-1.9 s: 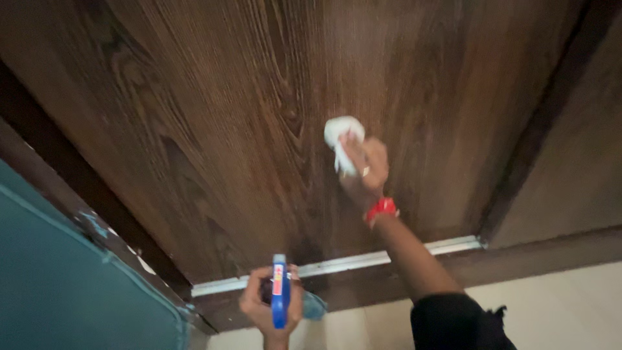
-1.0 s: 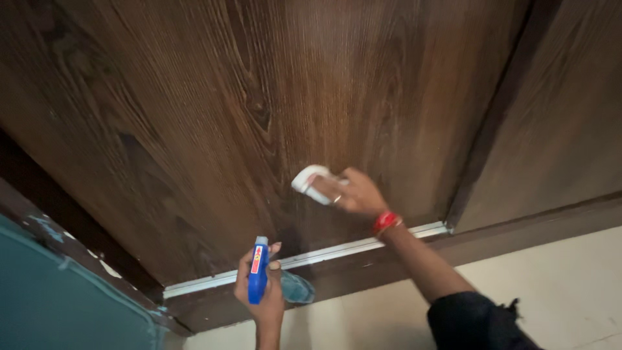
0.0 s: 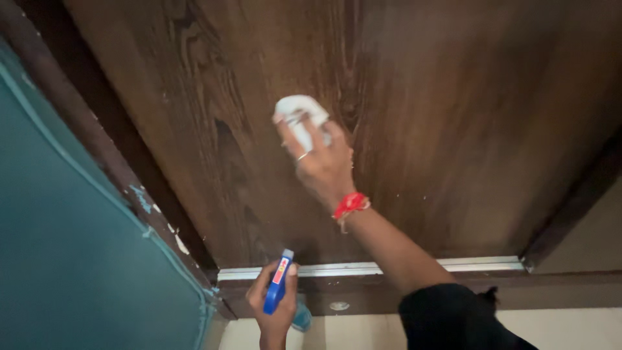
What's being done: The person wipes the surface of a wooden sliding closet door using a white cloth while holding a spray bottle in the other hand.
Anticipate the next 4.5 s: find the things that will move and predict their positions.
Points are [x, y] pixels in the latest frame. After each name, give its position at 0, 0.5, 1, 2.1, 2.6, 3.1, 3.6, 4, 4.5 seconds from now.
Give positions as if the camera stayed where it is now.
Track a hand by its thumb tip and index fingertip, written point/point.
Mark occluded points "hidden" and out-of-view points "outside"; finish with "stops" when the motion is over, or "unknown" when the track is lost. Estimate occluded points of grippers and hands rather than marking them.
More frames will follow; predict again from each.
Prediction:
white cloth: [302, 118] [279, 61] [278, 82] [272, 186] [282, 184] [292, 124] [319, 114] [304, 192] [357, 183]
left hand: [292, 267]/[284, 262] [281, 269]/[274, 262] [283, 269]/[276, 264] [282, 263]/[276, 258] [285, 262]/[277, 257] [278, 265]/[271, 259] [277, 267]/[273, 261] [276, 266]/[270, 262] [292, 266]/[288, 261]
right hand: [300, 147]/[283, 126] [291, 91]/[268, 64] [283, 109]/[260, 101] [281, 206]/[257, 200] [291, 201]/[267, 197] [297, 150]/[274, 139] [328, 142]/[305, 133] [313, 211]/[292, 207] [364, 201]/[342, 198]

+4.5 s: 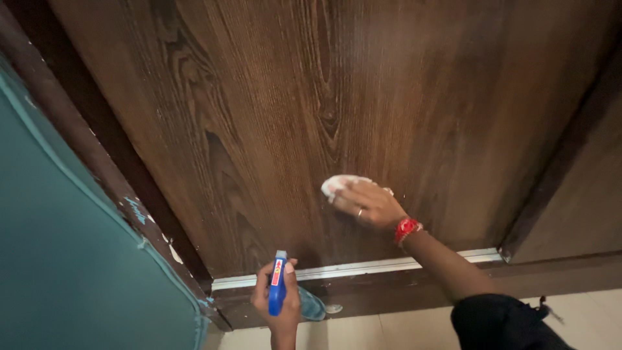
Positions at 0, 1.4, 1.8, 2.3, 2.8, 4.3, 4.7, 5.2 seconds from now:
white cloth: [345, 186] [293, 175] [284, 148] [275, 96] [248, 126] [216, 60] [226, 124] [251, 104]
blue spray bottle: [291, 292] [269, 295] [264, 298] [261, 299] [260, 299] [254, 293] [251, 294] [256, 290]
left hand: [288, 266]/[283, 262] [266, 269]/[261, 266] [262, 270]/[256, 267] [257, 272]/[251, 267] [256, 271]/[250, 268] [261, 277]/[253, 274] [258, 278]/[252, 276] [263, 276]/[257, 273]
right hand: [353, 202]/[332, 199] [307, 195]/[284, 188] [293, 172]/[267, 164] [290, 120]/[268, 100] [269, 145]/[238, 139] [237, 91]/[200, 69] [241, 146]/[220, 133] [261, 128]/[239, 116]

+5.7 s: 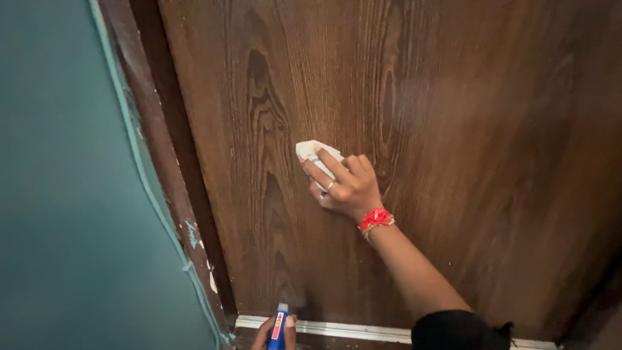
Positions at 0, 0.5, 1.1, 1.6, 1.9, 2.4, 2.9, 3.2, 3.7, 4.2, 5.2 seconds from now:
white cloth: [318, 157] [315, 168] [315, 160] [302, 170] [312, 166] [314, 163] [332, 150] [291, 200] [311, 102] [271, 124] [253, 53]
blue spray bottle: [279, 330] [277, 331] [279, 339] [277, 341] [275, 342] [272, 343] [274, 341] [271, 341] [280, 327] [279, 327] [280, 334]
left hand: [290, 318]/[282, 315] [289, 320]/[280, 319] [287, 319]/[278, 316] [286, 322]/[278, 316] [281, 323]/[272, 320] [277, 323]/[268, 319] [280, 321]/[271, 317] [277, 328]/[269, 320] [288, 329]/[282, 316] [280, 330]/[279, 313] [290, 336]/[279, 321]
right hand: [318, 174]/[307, 161] [311, 185]/[309, 176] [319, 182]/[304, 169] [314, 191]/[299, 184] [310, 185]/[307, 177] [312, 183]/[305, 174] [327, 167]/[321, 155] [304, 225]/[284, 213] [328, 128]/[301, 112] [282, 149]/[264, 137] [267, 81]/[239, 66]

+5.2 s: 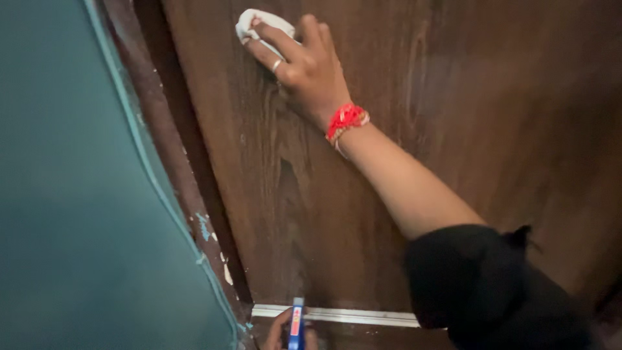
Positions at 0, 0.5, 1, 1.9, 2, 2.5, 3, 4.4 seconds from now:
white cloth: [264, 27] [256, 87] [282, 165] [292, 193] [297, 219] [342, 237] [476, 302] [389, 308]
blue spray bottle: [296, 326] [295, 343] [299, 345] [302, 345] [303, 344] [315, 346] outside [365, 337]
left hand: [307, 327]/[295, 312] [299, 334]/[290, 314] [300, 333]/[296, 315] [302, 330]/[296, 312] [304, 328]/[296, 312] [317, 330]/[312, 312] [374, 329]/[370, 321] [370, 323]/[366, 316]
right hand: [280, 60]/[249, 43] [274, 109]/[248, 101] [298, 179]/[273, 175] [299, 211]/[284, 204] [305, 232]/[287, 225] [357, 254]/[332, 244] [475, 313]/[492, 285] [391, 321]/[391, 305]

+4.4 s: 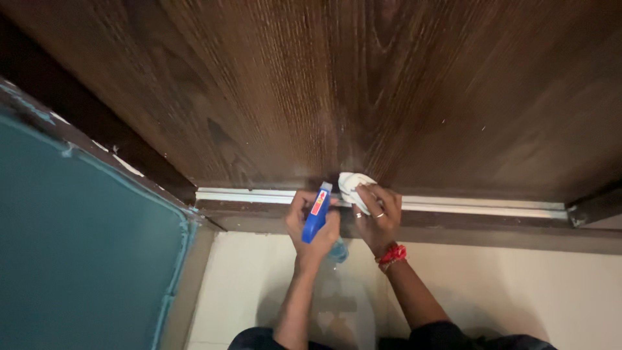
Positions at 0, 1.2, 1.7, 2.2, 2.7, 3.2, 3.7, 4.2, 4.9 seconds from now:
white cloth: [357, 189] [377, 142] [331, 163] [306, 168] [270, 132] [332, 81] [319, 154] [427, 169] [527, 153]
blue spray bottle: [323, 224] [304, 239] [306, 237] [297, 235] [284, 236] [283, 236] [289, 236] [309, 259] [381, 261]
left hand: [331, 208]/[326, 201] [309, 220]/[305, 215] [310, 218]/[305, 210] [301, 215]/[293, 209] [290, 215]/[282, 209] [289, 216]/[282, 210] [295, 217]/[289, 211] [310, 246]/[307, 236] [374, 241]/[372, 230]
right hand: [358, 201]/[359, 187] [381, 159]/[382, 145] [344, 183]/[332, 165] [315, 194]/[300, 172] [290, 155]/[261, 141] [340, 126]/[319, 105] [333, 172]/[311, 162] [436, 199]/[418, 177] [506, 194]/[523, 167]

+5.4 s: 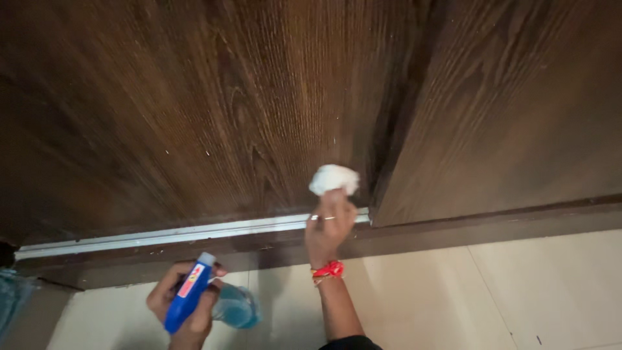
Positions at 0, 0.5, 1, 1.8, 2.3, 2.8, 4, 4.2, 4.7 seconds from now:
white cloth: [333, 180] [347, 193] [353, 191] [349, 189] stops
blue spray bottle: [207, 297] [221, 304] [222, 323] [233, 305] [228, 297] [229, 303] [250, 301] [252, 302] [242, 299]
left hand: [210, 286]/[210, 270] [224, 291]/[228, 276] [217, 313]/[222, 294] [234, 279]/[222, 276] [232, 282]/[217, 279] [234, 281]/[217, 279] [259, 287]/[242, 280] [260, 287]/[244, 281] [250, 286]/[234, 280]
right hand: [323, 208]/[324, 190] [338, 218]/[340, 199] [346, 209]/[356, 195] [338, 206]/[348, 194] stops

